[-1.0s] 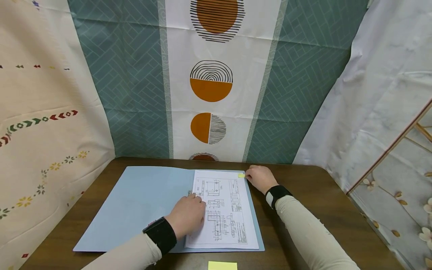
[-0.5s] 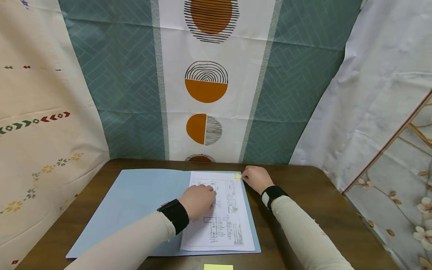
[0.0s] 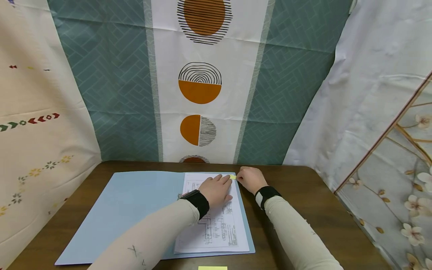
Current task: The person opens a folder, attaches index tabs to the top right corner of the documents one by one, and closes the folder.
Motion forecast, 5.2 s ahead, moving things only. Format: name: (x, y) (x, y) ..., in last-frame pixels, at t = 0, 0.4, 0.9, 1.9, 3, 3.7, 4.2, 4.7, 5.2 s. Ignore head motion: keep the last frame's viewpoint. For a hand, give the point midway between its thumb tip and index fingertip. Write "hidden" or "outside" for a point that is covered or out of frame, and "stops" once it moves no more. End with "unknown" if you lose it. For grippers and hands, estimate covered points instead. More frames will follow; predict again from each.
left hand: (229, 191) (235, 187) (234, 188) (231, 188) (231, 187) (232, 210) (232, 240) (230, 247) (228, 248)
right hand: (236, 179) (235, 180) (235, 180) (236, 180) (237, 183) (239, 199) (243, 218) (244, 233) (246, 240)

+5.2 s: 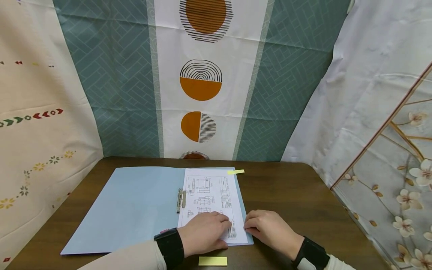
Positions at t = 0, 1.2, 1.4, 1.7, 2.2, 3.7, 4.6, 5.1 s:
yellow index tab: (236, 172) (236, 172) (236, 172) (236, 172) (236, 172) (236, 172) (163, 164) (142, 171)
white sheet with technical drawing: (211, 204) (212, 205) (212, 205) (211, 205) (211, 204) (212, 198) (174, 198) (160, 203)
left hand: (227, 240) (228, 239) (229, 239) (230, 238) (227, 235) (206, 211) (158, 216) (146, 223)

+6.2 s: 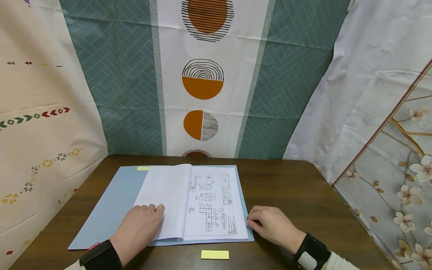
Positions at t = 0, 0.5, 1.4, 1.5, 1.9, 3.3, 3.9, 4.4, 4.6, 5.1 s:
yellow index tab pad: (215, 254) (215, 254) (215, 254) (215, 254) (216, 255) (218, 255) (221, 233) (222, 215) (222, 210) (221, 205)
left hand: (152, 223) (163, 213) (207, 248) (209, 253) (213, 259) (209, 256) (211, 236) (212, 218) (212, 214) (213, 210)
right hand: (245, 226) (244, 225) (243, 225) (242, 225) (242, 224) (242, 225) (240, 220) (231, 212) (228, 212) (223, 210)

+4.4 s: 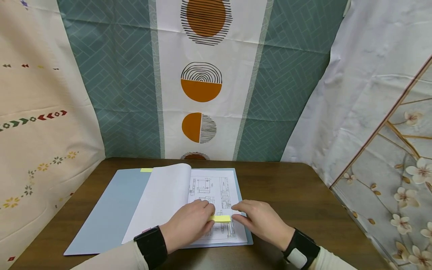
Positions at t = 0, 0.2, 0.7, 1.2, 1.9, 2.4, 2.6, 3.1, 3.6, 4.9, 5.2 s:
yellow index tab pad: (221, 218) (220, 214) (220, 209) (219, 208) (217, 210) (221, 212) (222, 213) (222, 213) (222, 213) (217, 219) (216, 229)
yellow index tab: hidden hidden hidden hidden (219, 209) (218, 210) (218, 210) (218, 210) (219, 211) (225, 199) (226, 199)
left hand: (211, 222) (211, 218) (212, 213) (212, 212) (212, 214) (213, 215) (214, 215) (214, 215) (214, 216) (209, 222) (209, 231)
right hand: (230, 216) (226, 216) (221, 213) (221, 213) (223, 212) (225, 211) (225, 211) (224, 208) (224, 211) (228, 200) (231, 199)

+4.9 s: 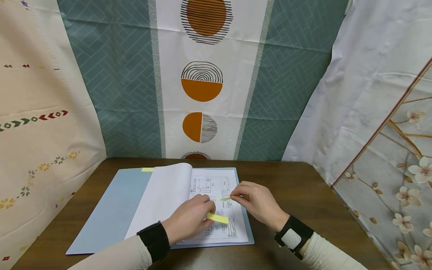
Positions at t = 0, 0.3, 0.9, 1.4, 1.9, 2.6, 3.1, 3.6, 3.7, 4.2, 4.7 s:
yellow index tab pad: (218, 218) (217, 228) (220, 250) (219, 258) stops
yellow index tab: (225, 199) (227, 199) (229, 199) (229, 199) (229, 199) (234, 190) (235, 180) (237, 173) (237, 172) (231, 171) (232, 172)
left hand: (210, 222) (210, 230) (212, 251) (211, 261) (211, 264) (209, 224) (201, 216) (201, 216) (200, 213) stops
right hand: (229, 200) (232, 199) (233, 199) (234, 200) (234, 200) (236, 190) (238, 180) (239, 174) stops

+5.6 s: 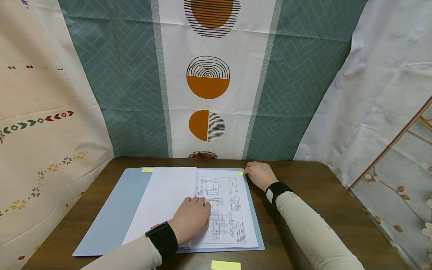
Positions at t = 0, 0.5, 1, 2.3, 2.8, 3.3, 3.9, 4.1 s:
left hand: (206, 214) (204, 215) (223, 196) (239, 182) (243, 184) (237, 181) (235, 185) (235, 189)

